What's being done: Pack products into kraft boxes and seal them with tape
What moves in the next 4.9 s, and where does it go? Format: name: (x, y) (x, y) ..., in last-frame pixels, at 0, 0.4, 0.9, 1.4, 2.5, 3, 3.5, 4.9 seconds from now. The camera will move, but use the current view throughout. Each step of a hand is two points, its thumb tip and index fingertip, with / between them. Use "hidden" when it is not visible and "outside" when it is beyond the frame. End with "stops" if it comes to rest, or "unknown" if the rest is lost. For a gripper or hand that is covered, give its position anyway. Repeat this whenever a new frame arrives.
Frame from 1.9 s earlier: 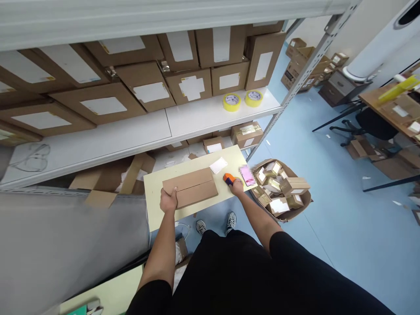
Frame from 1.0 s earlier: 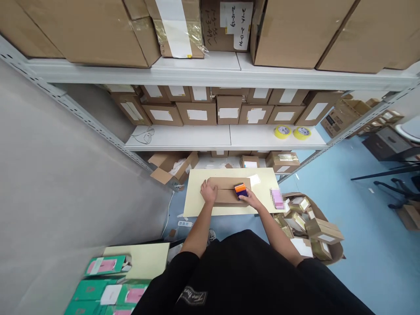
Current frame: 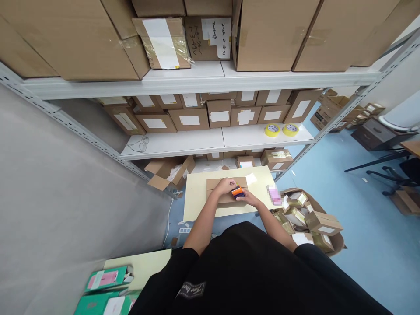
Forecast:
kraft cardboard box: (226, 190) (226, 190) (226, 190) (226, 190) (226, 191) (228, 192) (229, 191) (199, 194)
orange and blue tape dispenser: (238, 192) (238, 188) (239, 185) (237, 186) (234, 187) (233, 187) (240, 186) (195, 189)
left hand: (237, 185)/(236, 188) (230, 179)/(232, 182) (207, 175)/(208, 177) (198, 185)/(199, 187) (209, 190)/(208, 195) (209, 188)/(209, 189) (212, 189)/(209, 188) (189, 188)/(192, 188)
right hand: (236, 199)/(236, 193) (238, 193)/(241, 191) (242, 189)/(245, 188) (237, 189)/(242, 187) (235, 190)/(239, 187) (235, 190)/(238, 186) (236, 188)/(244, 184) (189, 190)/(201, 184)

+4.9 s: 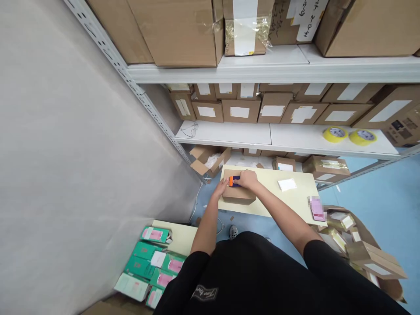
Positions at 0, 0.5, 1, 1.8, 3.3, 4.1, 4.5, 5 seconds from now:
kraft cardboard box: (238, 186) (280, 195) (287, 195) (254, 190) (253, 187) (259, 188) (266, 187) (263, 187)
orange and blue tape dispenser: (236, 181) (279, 190) (331, 206) (246, 184) (277, 189) (263, 182) (316, 196) (285, 195)
left hand: (229, 178)/(230, 178) (268, 185)/(264, 184) (273, 185)/(270, 184) (235, 179)/(235, 181) (233, 180)/(231, 182) (250, 180)/(243, 176) (257, 179)/(250, 175) (256, 179)/(249, 175)
right hand: (232, 180)/(242, 177) (276, 189)/(287, 188) (328, 204)/(341, 209) (244, 184)/(252, 183) (276, 186)/(285, 191) (260, 181)/(269, 179) (313, 193)/(325, 195) (286, 194)/(290, 192)

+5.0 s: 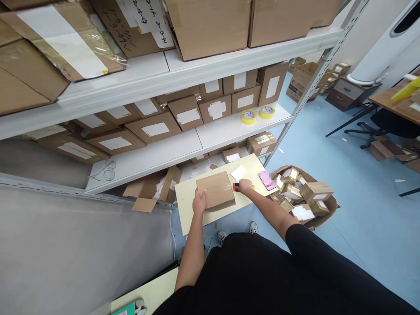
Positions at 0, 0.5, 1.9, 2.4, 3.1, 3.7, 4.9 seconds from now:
kraft cardboard box: (216, 192) (217, 190) (213, 180) stops
orange and blue tape dispenser: (240, 186) (250, 187) stops
strip of white labels: (239, 173) (239, 173) (239, 173) (237, 171) (240, 171) (248, 165) (244, 162)
left hand: (204, 190)/(199, 188) (206, 188)/(200, 186) (208, 199)/(209, 195) (228, 169)/(225, 164) (236, 171)/(236, 171) (244, 164)/(241, 166) (237, 175)/(233, 176)
right hand: (238, 187)/(241, 183) (250, 188)/(251, 183) (230, 190)/(228, 191) (242, 171)/(242, 165) (243, 177)/(240, 172) (255, 160)/(258, 163) (239, 159)/(239, 159)

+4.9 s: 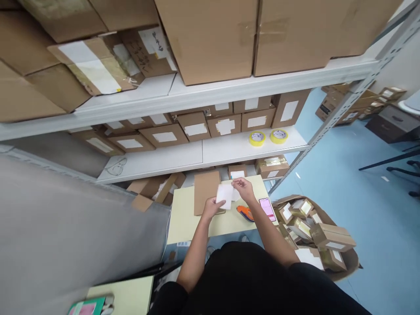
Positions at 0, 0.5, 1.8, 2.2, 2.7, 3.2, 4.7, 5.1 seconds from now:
white shipping label: (224, 196) (210, 188) (223, 198) (222, 198) (219, 199) (218, 201) (110, 229) (170, 203)
label backing paper: hidden hidden hidden hidden (221, 203) (225, 190) hidden hidden
left hand: (226, 201)/(224, 201) (215, 193)/(214, 192) (225, 198)/(225, 196) (226, 200)/(225, 197) (216, 195)/(219, 196) (215, 198)/(217, 199) (108, 233)/(117, 231) (173, 217)/(173, 212)
right hand: (232, 185)/(233, 185) (224, 199)/(224, 200) (225, 196)/(226, 199) (226, 195)/(226, 200) (223, 198)/(224, 201) (222, 201)/(226, 204) unknown

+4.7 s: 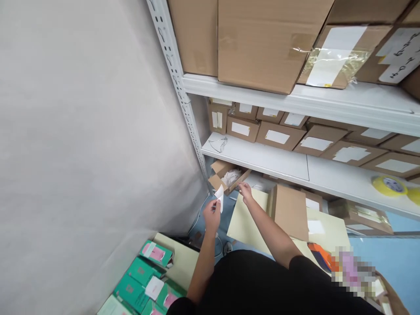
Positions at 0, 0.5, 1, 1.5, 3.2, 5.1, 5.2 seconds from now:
kraft cardboard box: (289, 212) (289, 212) (289, 212) (286, 205) (272, 204) outside outside
white shipping label: (219, 197) (262, 203) (272, 206) (267, 204) hidden outside outside
left hand: (219, 200)/(222, 201) (274, 218)/(273, 213) (288, 212)/(284, 212) (284, 210)/(283, 210) (275, 222)/(265, 201) outside outside

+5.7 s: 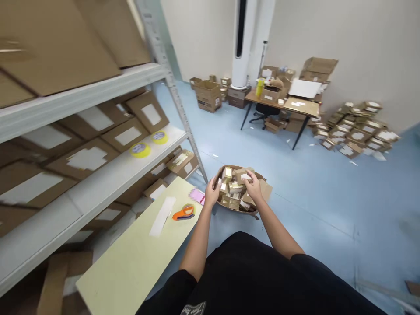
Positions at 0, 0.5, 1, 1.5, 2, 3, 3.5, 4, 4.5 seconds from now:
orange and blue tape dispenser: (184, 212) (184, 212) (184, 212) (188, 214) (192, 215) (141, 228) (96, 259) (86, 271) (79, 270)
left hand: (221, 183)/(216, 176) (137, 229)/(128, 221) (111, 254)/(103, 247) (167, 247)/(162, 244) (175, 247)/(174, 245) (95, 272)/(103, 262) (48, 306)/(64, 292) outside/(55, 314) outside/(43, 306)
right hand: (244, 178)/(245, 170) (171, 208)/(170, 195) (156, 221)/(153, 209) (188, 218)/(187, 217) (194, 222)/(191, 216) (137, 242)/(141, 235) (106, 263)/(111, 261) (97, 272)/(101, 271) (92, 272)/(96, 270)

